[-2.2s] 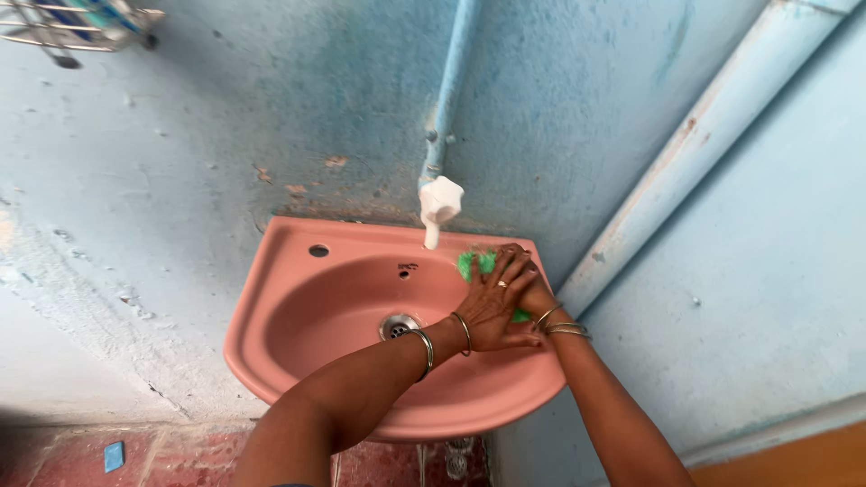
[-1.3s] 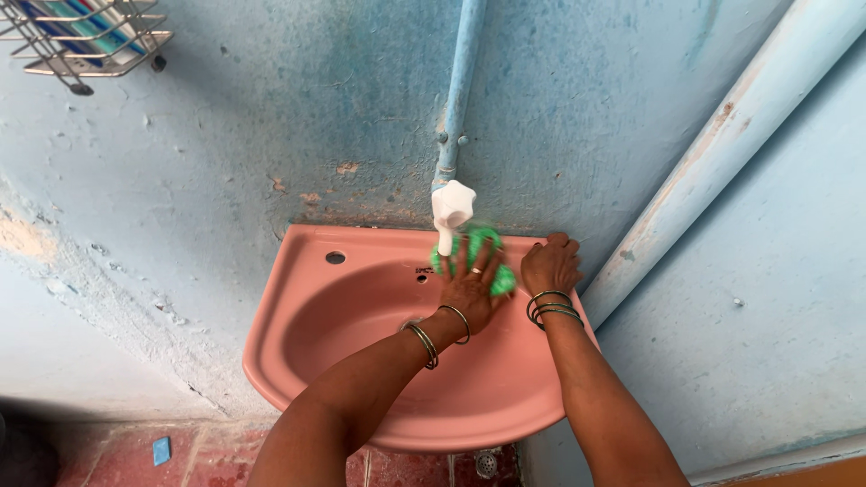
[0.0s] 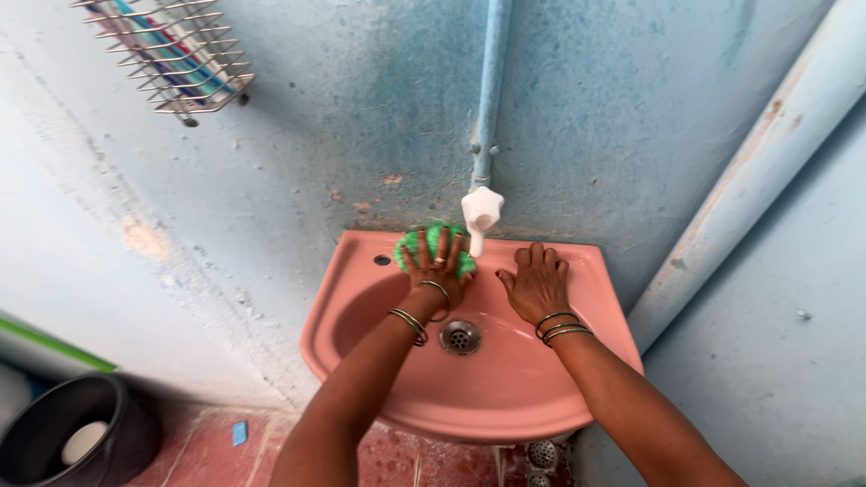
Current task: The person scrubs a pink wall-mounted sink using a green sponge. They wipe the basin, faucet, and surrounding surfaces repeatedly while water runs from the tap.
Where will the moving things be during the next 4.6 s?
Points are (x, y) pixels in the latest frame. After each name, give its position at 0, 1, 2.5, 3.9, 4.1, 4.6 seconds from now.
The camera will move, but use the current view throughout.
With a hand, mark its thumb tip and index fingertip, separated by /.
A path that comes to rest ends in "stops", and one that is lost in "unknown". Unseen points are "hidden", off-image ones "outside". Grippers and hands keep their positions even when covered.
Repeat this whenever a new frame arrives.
green scrub sponge: (433, 250) (353, 258) (349, 270) (347, 243) (384, 243) (383, 244)
left hand: (472, 274)/(459, 235) (389, 282)/(367, 242) (375, 297)/(362, 255) (387, 250)/(362, 225) (417, 261)/(403, 228) (416, 258)/(402, 226)
right hand: (499, 274)/(519, 259) (410, 292)/(407, 245) (426, 279)/(415, 243) (424, 282)/(420, 240) (425, 273)/(424, 235) (425, 282)/(425, 239)

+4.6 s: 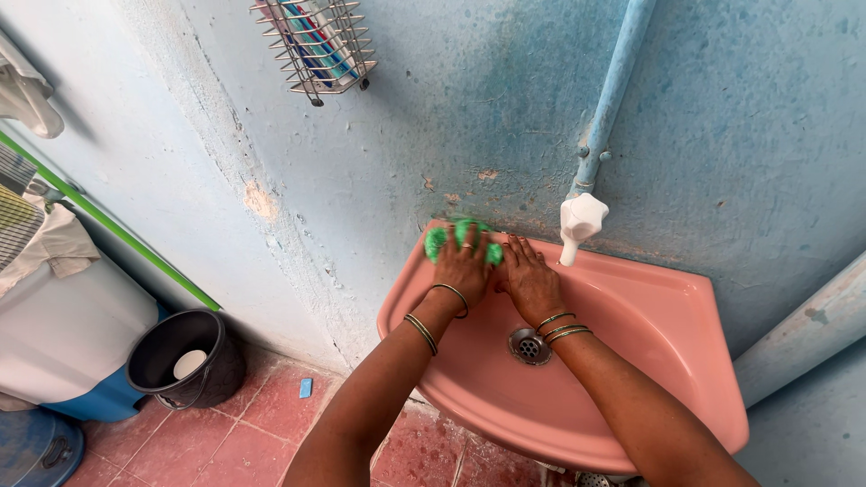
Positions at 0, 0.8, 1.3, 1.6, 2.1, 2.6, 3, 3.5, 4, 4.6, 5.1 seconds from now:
green scrub sponge: (463, 243) (429, 240) (435, 239) (462, 240) (456, 240) (456, 246) (446, 240) (431, 234) stops
left hand: (494, 263)/(485, 229) (465, 252)/(441, 222) (469, 248)/(449, 221) (492, 262)/(483, 229) (487, 257)/(472, 227) (483, 261)/(472, 241) (477, 255)/(465, 225) (459, 248)/(448, 216) (465, 248)/(455, 215) stops
right hand: (499, 289)/(506, 245) (500, 292)/(508, 247) (500, 290)/(508, 247) (499, 287)/(506, 242) (499, 289)/(506, 244) (500, 292)/(508, 248) (499, 291)/(507, 243) (504, 289)/(499, 247) (509, 268)/(512, 236) (543, 257)/(523, 261) (543, 261)/(525, 265)

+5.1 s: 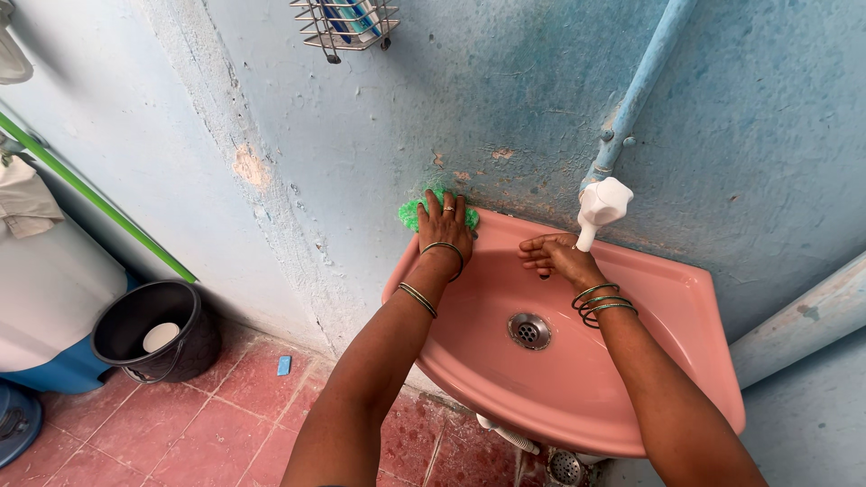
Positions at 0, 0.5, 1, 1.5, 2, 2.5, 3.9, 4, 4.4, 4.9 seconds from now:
green scrub sponge: (436, 212) (486, 230) (466, 221) (429, 234) (422, 256) (444, 207) (447, 202) (451, 196) (438, 225) (414, 273)
left hand: (468, 228)/(457, 195) (508, 262)/(521, 229) (498, 245)/(491, 209) (456, 254)/(449, 223) (417, 278)/(427, 246) (434, 220)/(433, 193) (440, 226)/(430, 204) (446, 217)/(433, 200) (429, 246)/(422, 228) (415, 312)/(395, 278)
right hand: (545, 244)/(526, 248) (533, 259)/(531, 239) (532, 263)/(538, 243) (532, 263)/(543, 245) (533, 261)/(545, 243) (536, 258)/(547, 244) (537, 259)/(550, 242) (537, 258)/(550, 242) (539, 262)/(552, 245) (534, 266)/(553, 243)

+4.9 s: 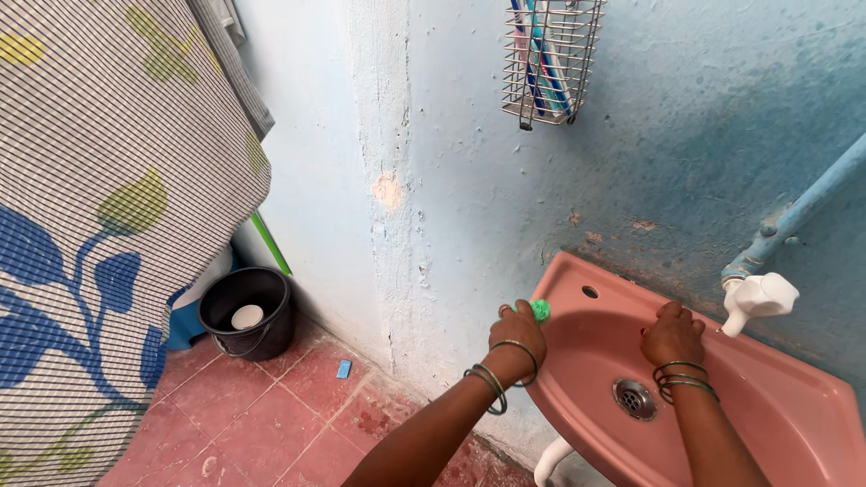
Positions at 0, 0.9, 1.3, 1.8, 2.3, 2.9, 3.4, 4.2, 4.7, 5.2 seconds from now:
green scrub sponge: (536, 311) (564, 255) (539, 292) (550, 282) (561, 266) (601, 276) (620, 290) (773, 370) outside (694, 481)
left hand: (532, 347)/(515, 312) (554, 272)/(546, 242) (529, 327)/(522, 280) (542, 300)/(531, 268) (578, 291)/(588, 260) (608, 301)/(624, 236) (612, 306)/(630, 242) (596, 325)/(626, 286) stops
right hand: (642, 329)/(666, 311) (628, 329)/(656, 312) (627, 330)/(656, 312) (625, 330)/(655, 313) (625, 314)/(632, 289) (607, 308)/(618, 269) (620, 314)/(628, 297) (796, 392)/(791, 365) outside (686, 476)/(691, 485)

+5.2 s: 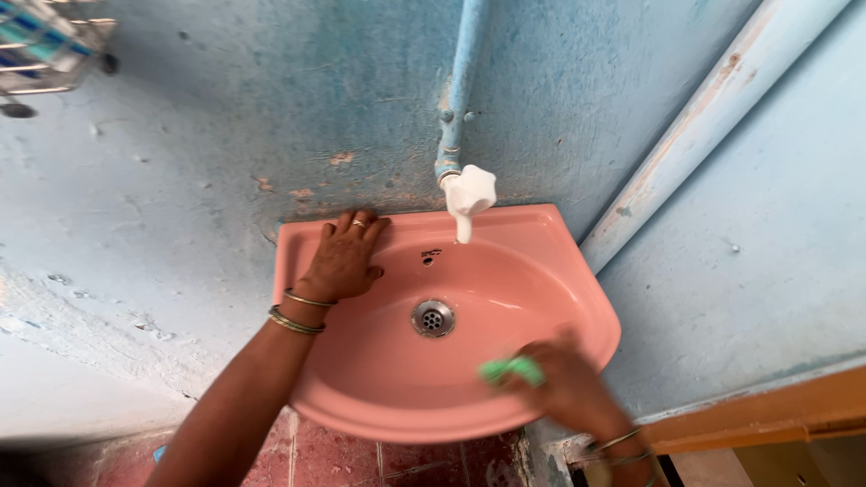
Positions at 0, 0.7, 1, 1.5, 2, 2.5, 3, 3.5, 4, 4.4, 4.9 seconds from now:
green scrub sponge: (513, 369) (384, 425) (339, 406) (380, 426) (300, 389) (548, 378) (598, 322) (552, 385) (539, 396) (555, 387) (357, 404)
left hand: (379, 273)/(384, 219) (317, 307)/(317, 270) (316, 294)/(328, 260) (306, 293)/(319, 256) (297, 290)/(309, 257) (430, 445)/(419, 396) (447, 421)/(450, 403) (463, 440)/(470, 391) (473, 440)/(462, 404) (463, 444)/(429, 413) (304, 313)/(305, 262)
right hand: (506, 376)/(512, 370) (371, 447)/(381, 399) (330, 436)/(339, 393) (364, 419)/(378, 404) (316, 392)/(311, 377) (543, 392)/(545, 364) (610, 334)/(587, 311) (556, 382)/(550, 351) (533, 401)/(532, 374) (550, 391)/(554, 373) (338, 412)/(366, 390)

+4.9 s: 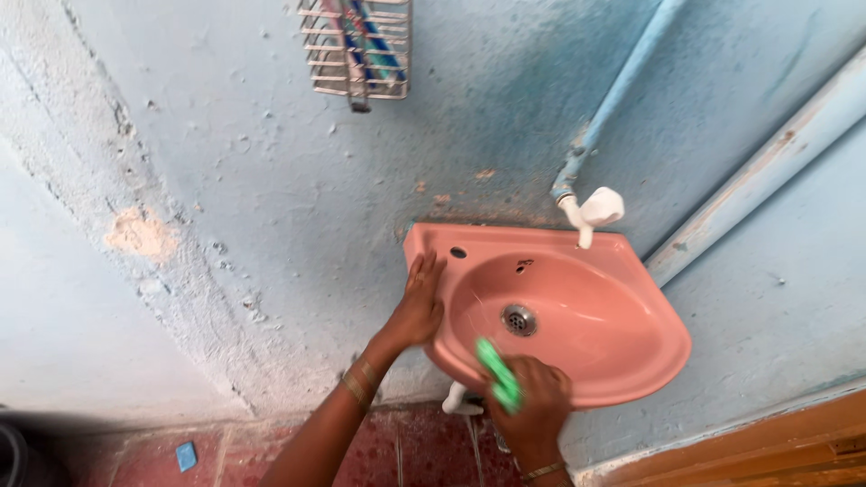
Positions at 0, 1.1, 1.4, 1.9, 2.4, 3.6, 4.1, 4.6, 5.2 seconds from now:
green scrub sponge: (498, 373) (427, 328) (439, 342) (526, 386) (609, 392) (656, 327) (617, 260) (682, 352) (620, 247)
left hand: (434, 301)/(440, 259) (432, 259)/(451, 259) (437, 259)/(452, 257) (438, 254)/(451, 253) (459, 292)/(457, 269) (613, 409)/(630, 353) (624, 415)/(630, 354) stops
right hand: (483, 378)/(504, 363) (412, 359)/(435, 330) (422, 347)/(449, 334) (517, 374)/(530, 369) (603, 391)/(607, 374) (649, 342)/(649, 316) (601, 275)/(612, 255) (667, 336)/(654, 346) (598, 255)/(597, 258)

